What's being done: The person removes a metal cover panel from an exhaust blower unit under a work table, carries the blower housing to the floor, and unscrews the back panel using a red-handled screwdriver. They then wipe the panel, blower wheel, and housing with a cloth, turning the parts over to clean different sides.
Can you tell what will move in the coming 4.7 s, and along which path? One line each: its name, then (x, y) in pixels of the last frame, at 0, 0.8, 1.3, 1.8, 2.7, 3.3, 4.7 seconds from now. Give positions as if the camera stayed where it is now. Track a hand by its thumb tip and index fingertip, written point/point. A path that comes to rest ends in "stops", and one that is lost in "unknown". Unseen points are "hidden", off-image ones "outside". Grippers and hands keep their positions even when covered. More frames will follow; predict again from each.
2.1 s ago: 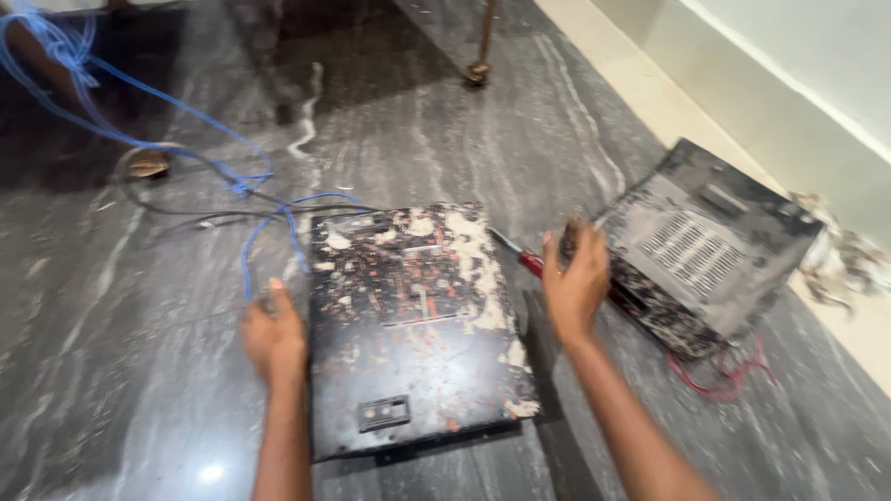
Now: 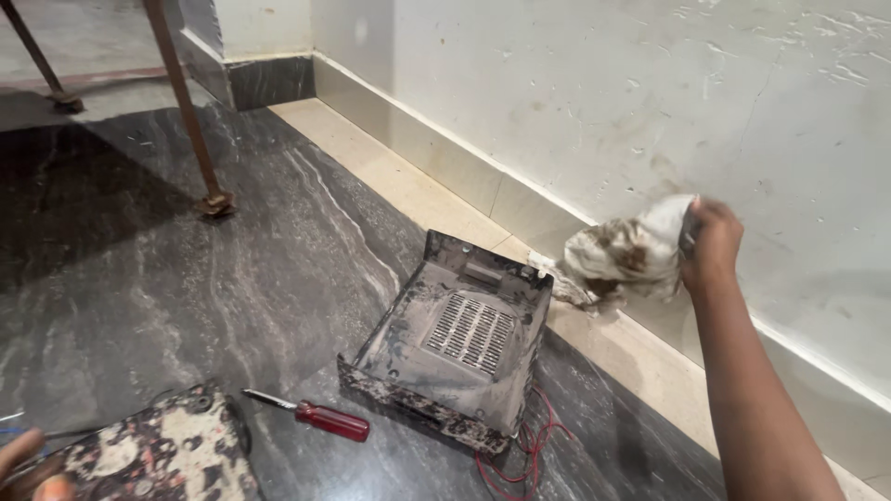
stained white cloth: (626, 255) (244, 412) (218, 476) (206, 473) hidden hidden (117, 455)
left hand: (85, 432)/(63, 408) (130, 455)/(162, 429) (95, 499)/(78, 481) (97, 462)/(108, 426) unknown
right hand: (694, 195)/(689, 194) (330, 378)/(329, 373) (368, 430)/(371, 416) (231, 432)/(244, 434) unknown

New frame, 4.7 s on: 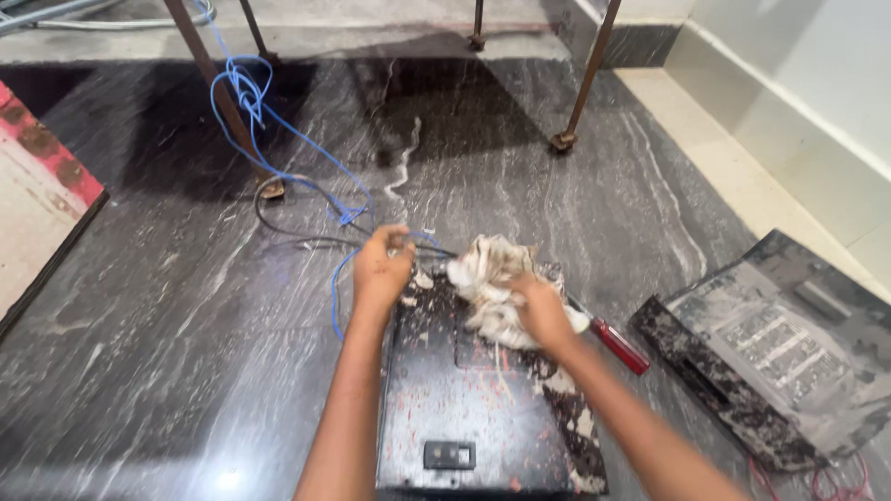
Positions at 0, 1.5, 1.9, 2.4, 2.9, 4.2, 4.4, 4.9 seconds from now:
stained white cloth: (501, 288) (498, 370) (494, 363) (475, 363) (461, 359) (487, 319) (485, 320) (423, 299)
black blower housing with white fan wheel: (480, 383) (480, 383) (480, 383) (480, 383) (483, 356) (479, 340) stops
left hand: (418, 242)/(408, 223) (551, 424)/(556, 371) (543, 422)/(546, 365) (406, 357)/(429, 317) (381, 306)/(391, 329) (416, 330)/(402, 337) (415, 331)/(403, 338) (408, 339)/(409, 341)
right hand: (509, 294)/(487, 265) (616, 291)/(601, 279) (623, 245)/(613, 229) (496, 351)/(500, 295) (460, 393)/(445, 356) (465, 349)/(453, 311) (482, 378)/(464, 330) (418, 333)/(401, 296)

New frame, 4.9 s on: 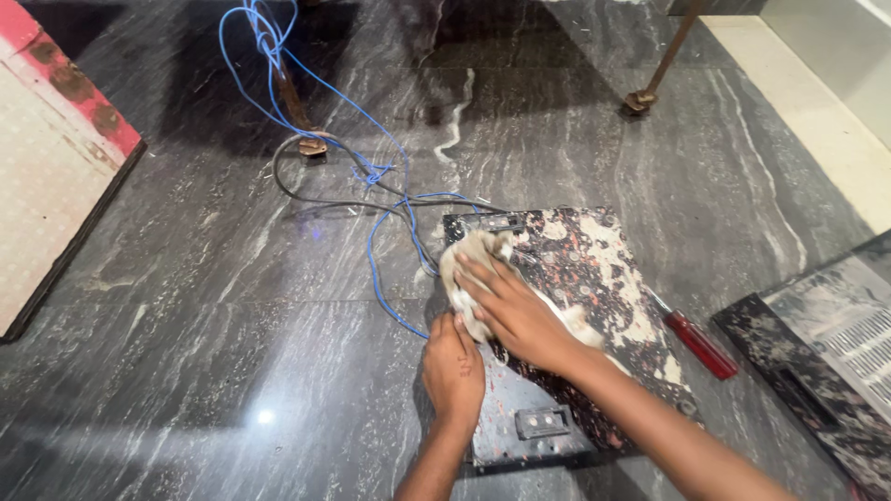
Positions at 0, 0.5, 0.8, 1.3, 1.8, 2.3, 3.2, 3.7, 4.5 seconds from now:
stained white cloth: (480, 276) (439, 222) (450, 235) (492, 267) (521, 272) (678, 162) (489, 234) (595, 286) (561, 222)
left hand: (460, 316)/(458, 318) (459, 319)/(452, 316) (456, 315)/(452, 312) (452, 298)/(453, 301) (451, 296)/(448, 296) (453, 296)/(447, 298) (455, 299)/(447, 295) (455, 247)/(425, 242) (466, 277)/(447, 273)
right hand: (473, 313)/(455, 271) (421, 237)/(421, 190) (445, 268)/(438, 223) (498, 305)/(478, 273) (532, 245)/(519, 220) (723, 149)/(713, 127) (440, 243)/(427, 225) (591, 308)/(570, 292) (554, 225)/(541, 204)

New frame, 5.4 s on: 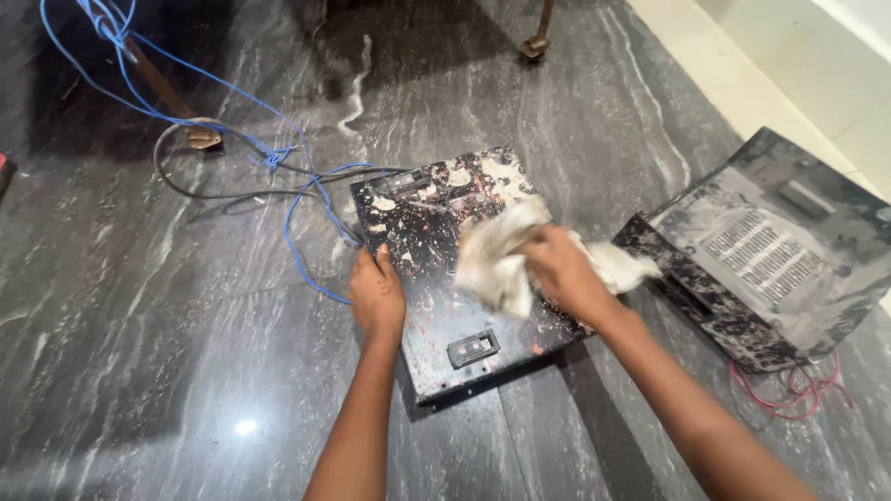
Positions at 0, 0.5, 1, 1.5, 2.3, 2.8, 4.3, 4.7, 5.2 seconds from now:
stained white cloth: (512, 257) (493, 281) (616, 308) (580, 290) (484, 166) (427, 304) (665, 318) (571, 353) (513, 324)
black blower housing with white fan wheel: (466, 271) (467, 270) (467, 265) (466, 263) (475, 229) (420, 270) (456, 309) (460, 303) (445, 267)
left hand: (381, 233)/(363, 233) (380, 224)/(364, 230) (369, 227)/(367, 250) (365, 263)/(375, 278) (476, 277)/(437, 261) (235, 178)/(234, 173) (256, 275)/(247, 261) (330, 235)/(297, 227) (342, 229)/(297, 203)
right hand: (510, 270)/(498, 252) (501, 315)/(488, 306) (626, 281)/(595, 277) (556, 241)/(566, 238) (513, 198)/(522, 157) (457, 385)/(452, 347) (636, 300)/(654, 292) (563, 338)/(577, 330) (522, 339)/(501, 319)

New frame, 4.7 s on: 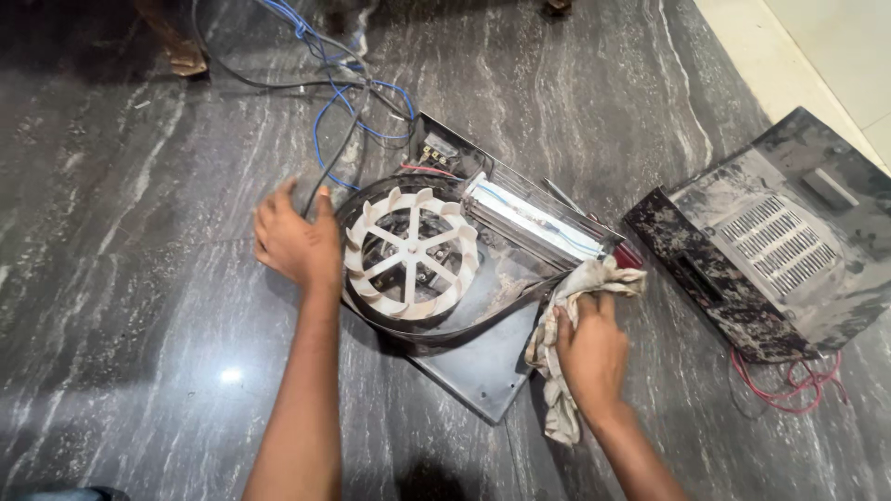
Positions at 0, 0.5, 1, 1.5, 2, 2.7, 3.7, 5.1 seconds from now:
stained white cloth: (568, 327) (511, 293) (625, 208) (507, 336) (415, 325) (549, 268) (465, 373) (591, 238)
black blower housing with white fan wheel: (459, 267) (447, 228) (446, 230) (445, 231) (443, 233) (445, 234) stops
left hand: (327, 183)/(291, 171) (339, 178)/(292, 143) (327, 173)/(292, 152) (327, 164)/(295, 148) (318, 159)/(288, 143) (332, 158)/(288, 143) (337, 166)/(294, 147) (353, 170)/(303, 155)
right hand: (562, 311)/(577, 305) (519, 309)/(499, 288) (616, 245)/(614, 217) (471, 343)/(461, 319) (442, 366)/(400, 334) (568, 233)/(569, 208) (488, 355)/(440, 333) (638, 234)/(619, 220)

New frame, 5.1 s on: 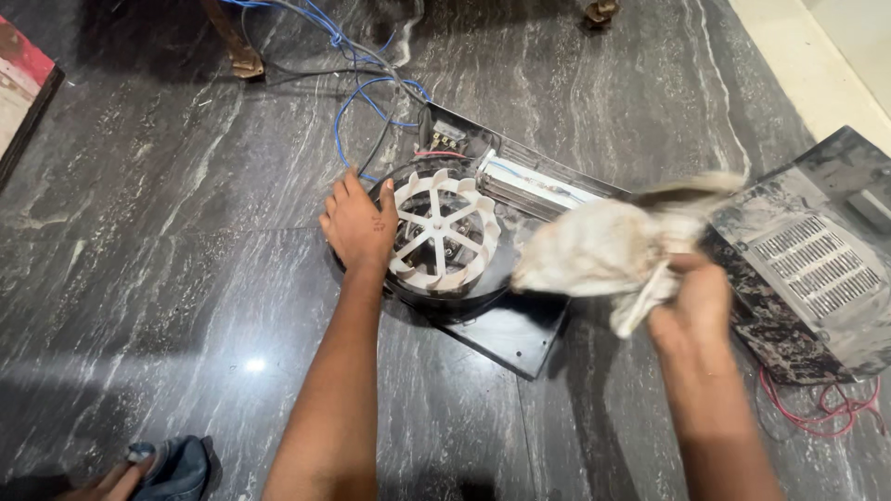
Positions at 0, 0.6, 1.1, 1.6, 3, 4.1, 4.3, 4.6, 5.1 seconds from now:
stained white cloth: (620, 250) (505, 285) (568, 202) (496, 295) (514, 200) (542, 349) (629, 271) (569, 281) (582, 321)
black blower housing with white fan wheel: (480, 241) (478, 238) (499, 198) (497, 199) (495, 194) (507, 280) (504, 289) stops
left hand: (392, 173)/(347, 156) (382, 182)/(361, 161) (447, 227)/(386, 204) (428, 202)/(373, 196) (437, 185)/(405, 166) (420, 213)/(422, 207) stops
right hand: (669, 249)/(649, 234) (485, 282)/(526, 266) (548, 220)/(582, 180) (500, 284)/(510, 261) (521, 236)/(512, 212) (521, 331)/(497, 318) (625, 255)/(597, 240) (556, 293)/(531, 281) (545, 333)/(525, 332)

